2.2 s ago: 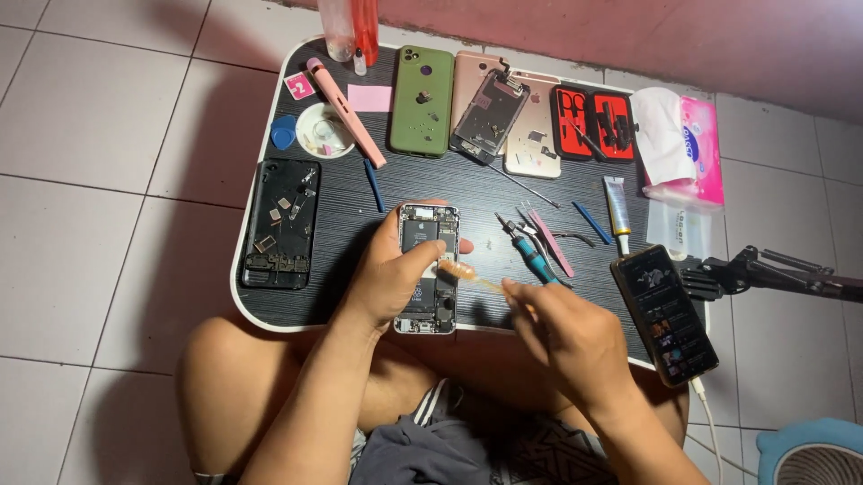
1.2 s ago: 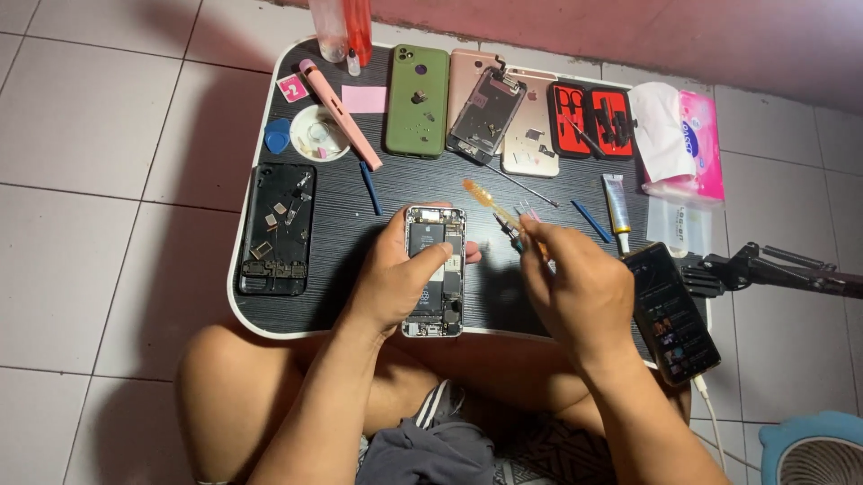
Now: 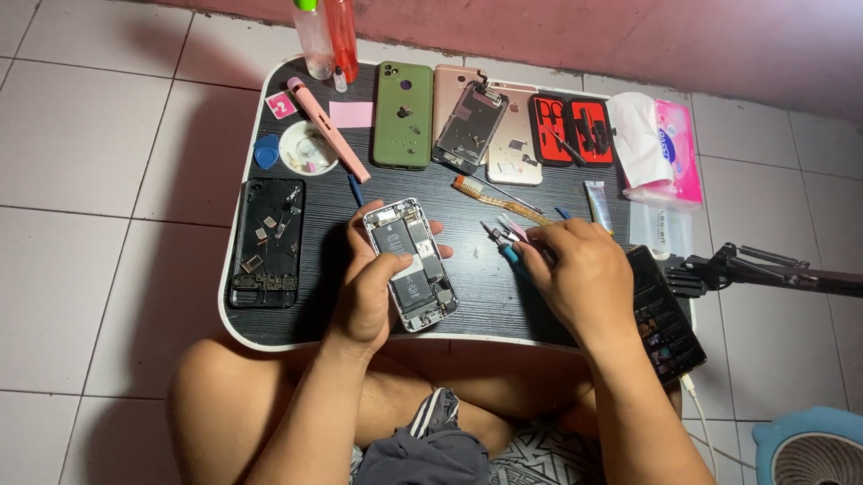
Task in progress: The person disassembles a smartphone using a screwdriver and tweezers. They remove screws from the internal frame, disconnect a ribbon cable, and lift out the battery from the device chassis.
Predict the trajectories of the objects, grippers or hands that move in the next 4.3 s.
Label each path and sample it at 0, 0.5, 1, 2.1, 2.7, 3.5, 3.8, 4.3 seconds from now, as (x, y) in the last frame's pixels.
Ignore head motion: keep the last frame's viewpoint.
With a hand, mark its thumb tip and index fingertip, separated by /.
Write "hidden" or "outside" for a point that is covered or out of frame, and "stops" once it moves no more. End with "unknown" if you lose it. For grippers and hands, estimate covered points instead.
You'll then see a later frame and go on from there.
opened smartphone chassis with battery: (411, 265) (424, 246) (420, 248) (429, 253) (430, 259) stops
pink tweezers: (519, 233) (521, 242) (511, 262) (515, 262) (520, 259) (507, 237) (493, 208) (485, 214)
narrow phone logic board: (427, 251) (440, 233) (436, 233) (445, 239) (447, 246) (444, 251) (445, 255) (451, 255)
left hand: (405, 257)/(380, 205) (424, 236)/(392, 197) (426, 241)/(382, 194) (437, 248)/(399, 194) (434, 242)/(402, 186) (434, 244)/(431, 196) (416, 217)/(451, 205) (418, 208)/(460, 230)
right hand: (525, 247)/(533, 239) (517, 258)/(513, 248) (493, 263)/(483, 252) (494, 256)/(483, 252) (516, 254)/(494, 254) (509, 236)/(491, 235) (508, 202)/(485, 215) (505, 216)/(483, 223)

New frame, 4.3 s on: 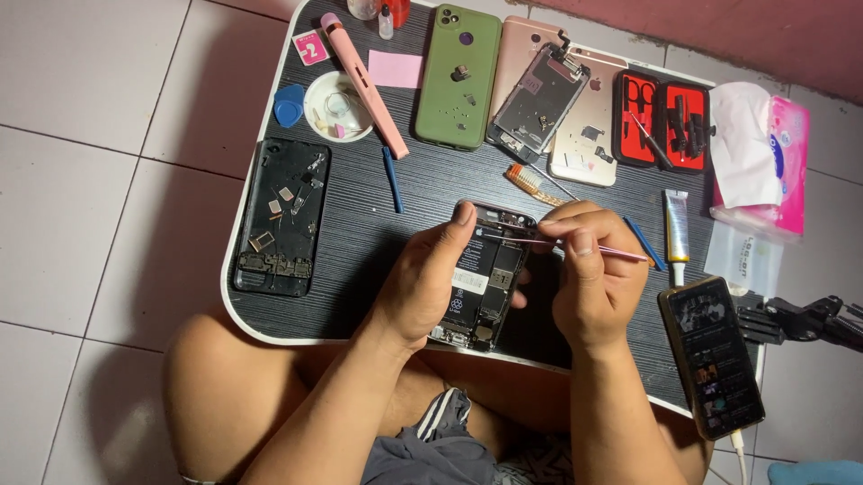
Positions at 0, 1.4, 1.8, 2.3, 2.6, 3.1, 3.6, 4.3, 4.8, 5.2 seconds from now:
opened smartphone chassis with battery: (479, 278) (479, 273) (475, 270) (461, 261) (458, 256) (470, 261) (462, 262) (449, 261) (442, 262) (442, 262)
pink tweezers: (573, 247) (559, 217) (560, 218) (580, 284) (528, 280) hidden hidden hidden (512, 262) (512, 262)
narrow phone logic board: (503, 272) (505, 266) (501, 264) (485, 252) (483, 245) (490, 243) (483, 238) (506, 231) (527, 246) (528, 252)
left hand: (472, 209)/(519, 240) (475, 217)/(523, 230) (476, 215)/(524, 211) (439, 202)/(497, 186) (426, 204)/(480, 179) (439, 228)/(475, 180) (415, 213)/(499, 210) (394, 203)/(475, 203) (370, 194)/(468, 207) (370, 193)/(467, 204)
right hand: (580, 235)/(547, 234) (568, 202)/(537, 203) (575, 206)/(541, 208) (551, 288)/(552, 274) (521, 294)/(531, 280) (490, 265)/(505, 284) (493, 269)/(497, 279) (529, 255)/(523, 265) (549, 270)/(532, 275) (547, 277)/(531, 280)

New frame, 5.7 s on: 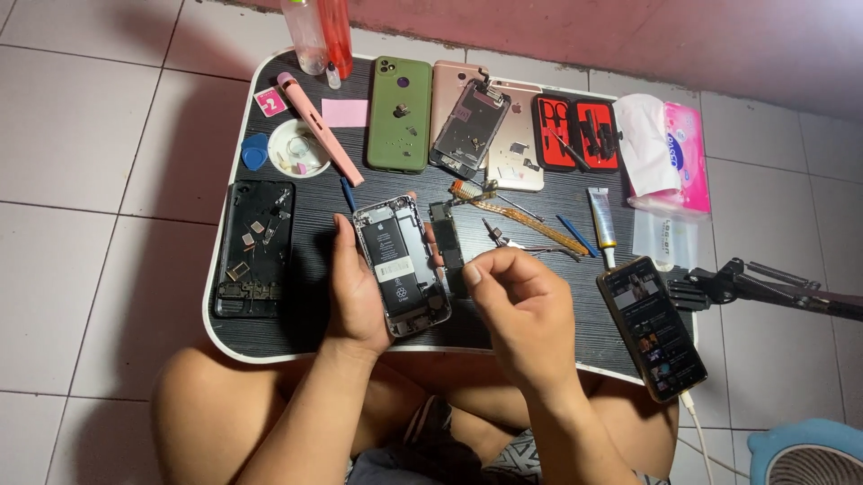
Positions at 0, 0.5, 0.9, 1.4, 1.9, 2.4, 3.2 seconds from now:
opened smartphone chassis with battery: (401, 267) (403, 267) (382, 264) (374, 271) (418, 273) (418, 273) (434, 279)
pink tweezers: (463, 263) (463, 263) (463, 263) (463, 263) (510, 260) (569, 245) (535, 263)
narrow phone logic board: (449, 248) (456, 253) (492, 228) (469, 223) (485, 240) stops
left hand: (335, 217)/(419, 217) (338, 215)/(418, 218) (311, 216)/(399, 217) (308, 227)/(399, 230) (376, 242)/(408, 189) (373, 235)/(417, 198) (451, 270)/(437, 233)
right hand: (471, 271)/(469, 278) (473, 272)/(481, 275) (505, 234)/(515, 241) (478, 246)/(487, 240) (508, 266)/(522, 268) (560, 271)/(555, 260) (525, 281)/(535, 287)

